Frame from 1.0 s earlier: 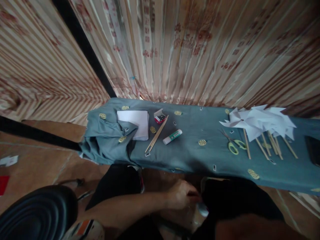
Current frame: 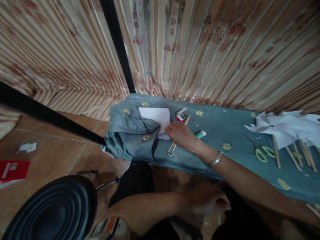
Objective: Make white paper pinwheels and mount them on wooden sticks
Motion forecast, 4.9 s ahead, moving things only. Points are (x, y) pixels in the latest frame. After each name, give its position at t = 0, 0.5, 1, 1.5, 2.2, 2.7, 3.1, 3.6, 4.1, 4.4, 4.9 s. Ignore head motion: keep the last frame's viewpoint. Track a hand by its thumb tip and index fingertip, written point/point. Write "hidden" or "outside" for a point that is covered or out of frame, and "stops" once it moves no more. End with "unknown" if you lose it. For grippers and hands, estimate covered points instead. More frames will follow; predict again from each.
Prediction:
white square paper sheet: (158, 120) (161, 120) (198, 138) (255, 133) (226, 148) (220, 146) (220, 146) (219, 147) (221, 147) (223, 149) (225, 149)
left hand: (230, 210)/(229, 211) (226, 201)/(226, 200) (220, 181)/(222, 183) (220, 172)/(222, 172) (218, 156)/(219, 151) (220, 174)/(226, 158) (218, 174)/(224, 157) unknown
right hand: (170, 132)/(169, 134) (170, 135)/(171, 137) (220, 142)/(217, 143) (279, 159)/(275, 157) (242, 162)/(237, 158) (233, 148)/(229, 147) (232, 149)/(230, 144) (233, 151)/(231, 144) (231, 158)/(233, 146) (249, 168)/(251, 157) (250, 162)/(245, 155)

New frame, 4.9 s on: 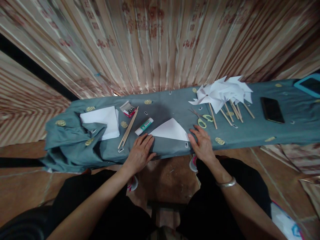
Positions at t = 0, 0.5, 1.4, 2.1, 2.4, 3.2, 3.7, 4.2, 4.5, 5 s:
white square paper sheet: (170, 131) (186, 116) (171, 133) (174, 135) stops
left hand: (155, 153)/(155, 139) (160, 150)/(161, 133) (166, 144)/(171, 143) (167, 149)/(174, 139) (174, 161)/(177, 144) (173, 159)/(176, 142) (174, 159)/(175, 141) (173, 159)/(175, 141) (172, 159)/(175, 142) (164, 159)/(167, 144)
right hand: (189, 135)/(189, 130) (198, 127)/(198, 129) (186, 140)/(178, 135) (182, 135)/(181, 132) (183, 136)/(183, 131) (183, 135)/(183, 129) (183, 134)/(183, 129) (182, 134)/(183, 129) (179, 136)/(183, 127) (188, 139)/(193, 129)

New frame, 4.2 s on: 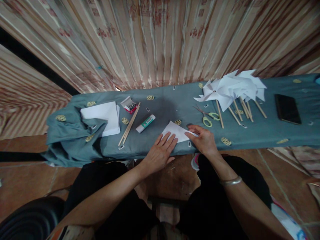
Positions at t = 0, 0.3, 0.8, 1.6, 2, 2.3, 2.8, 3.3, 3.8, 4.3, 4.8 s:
white square paper sheet: (174, 133) (175, 132) (175, 134) (174, 135) (172, 128) (174, 116) (161, 130) (162, 131) (161, 107) (150, 91) (155, 92)
green-handled scissors: (207, 117) (207, 117) (207, 117) (207, 117) (207, 117) (207, 117) (207, 117) (204, 117) (194, 119) (177, 126) (171, 136)
left hand: (175, 158)/(177, 140) (174, 158)/(177, 141) (165, 158)/(169, 142) (153, 157)/(154, 141) (154, 140)/(151, 127) (152, 123)/(159, 124) (158, 121)/(159, 121) (160, 125)/(158, 120) (150, 103)/(147, 101) (139, 94)/(137, 95) (145, 95)/(143, 95)
right hand: (186, 132)/(187, 127) (182, 135)/(187, 125) (191, 138)/(197, 127) (190, 135)/(190, 129) (191, 132)/(191, 132) (188, 132)/(187, 132) (190, 128)/(186, 129) (206, 120)/(205, 114) (195, 121)/(195, 117) (179, 130)/(173, 126) (173, 143)/(164, 135)

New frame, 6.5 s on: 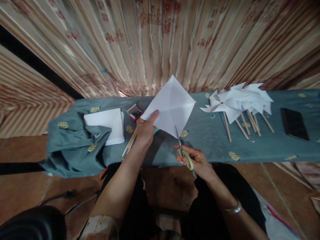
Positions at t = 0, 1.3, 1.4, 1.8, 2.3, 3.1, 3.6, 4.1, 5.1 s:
white square paper sheet: (171, 107) (176, 111) (176, 111) (177, 113) (179, 115) (181, 116) (178, 114) (184, 118) (184, 119)
green-handled scissors: (182, 150) (183, 148) (183, 148) (184, 147) (185, 148) (186, 148) stops
left hand: (160, 110)/(157, 109) (165, 113)/(162, 113) (165, 113)/(162, 112) (167, 115)/(164, 114) (169, 116)/(166, 116) (171, 118)/(168, 118) (168, 116)/(164, 116) (173, 119)/(170, 120) (173, 120)/(170, 121)
right hand: (179, 157)/(172, 149) (180, 155)/(174, 148) (179, 155)/(174, 148) (180, 154)/(174, 149) (181, 154)/(176, 150) (183, 153)/(179, 150) (183, 154)/(178, 148) (183, 153)/(182, 153) (183, 151)/(181, 153)

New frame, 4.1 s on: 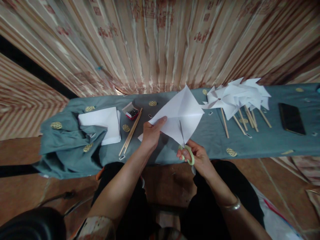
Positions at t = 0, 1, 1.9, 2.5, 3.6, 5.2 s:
white square paper sheet: (180, 115) (180, 116) (164, 109) (179, 138) (188, 123) (129, 110)
green-handled scissors: (185, 146) (184, 145) (184, 154) (214, 139) (208, 132) (163, 147)
left hand: (169, 117)/(166, 118) (169, 118)/(166, 118) (155, 111)/(150, 109) (171, 134)/(169, 133) (187, 135)/(183, 131) (143, 124)/(137, 120)
right hand: (180, 151)/(179, 151) (180, 149)/(177, 151) (184, 163)/(177, 156) (202, 148)/(206, 136) (196, 136)/(201, 132) (158, 155)/(155, 145)

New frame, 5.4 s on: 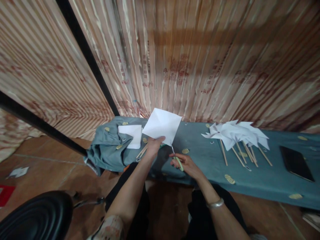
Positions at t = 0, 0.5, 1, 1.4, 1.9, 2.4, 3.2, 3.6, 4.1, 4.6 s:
white square paper sheet: (162, 126) (169, 127) stops
left hand: (166, 137)/(162, 134) (170, 139)/(168, 135) (171, 139)/(168, 135) (171, 140)/(168, 133) (171, 139)/(168, 135) (171, 139)/(168, 133) (170, 139)/(167, 135) stops

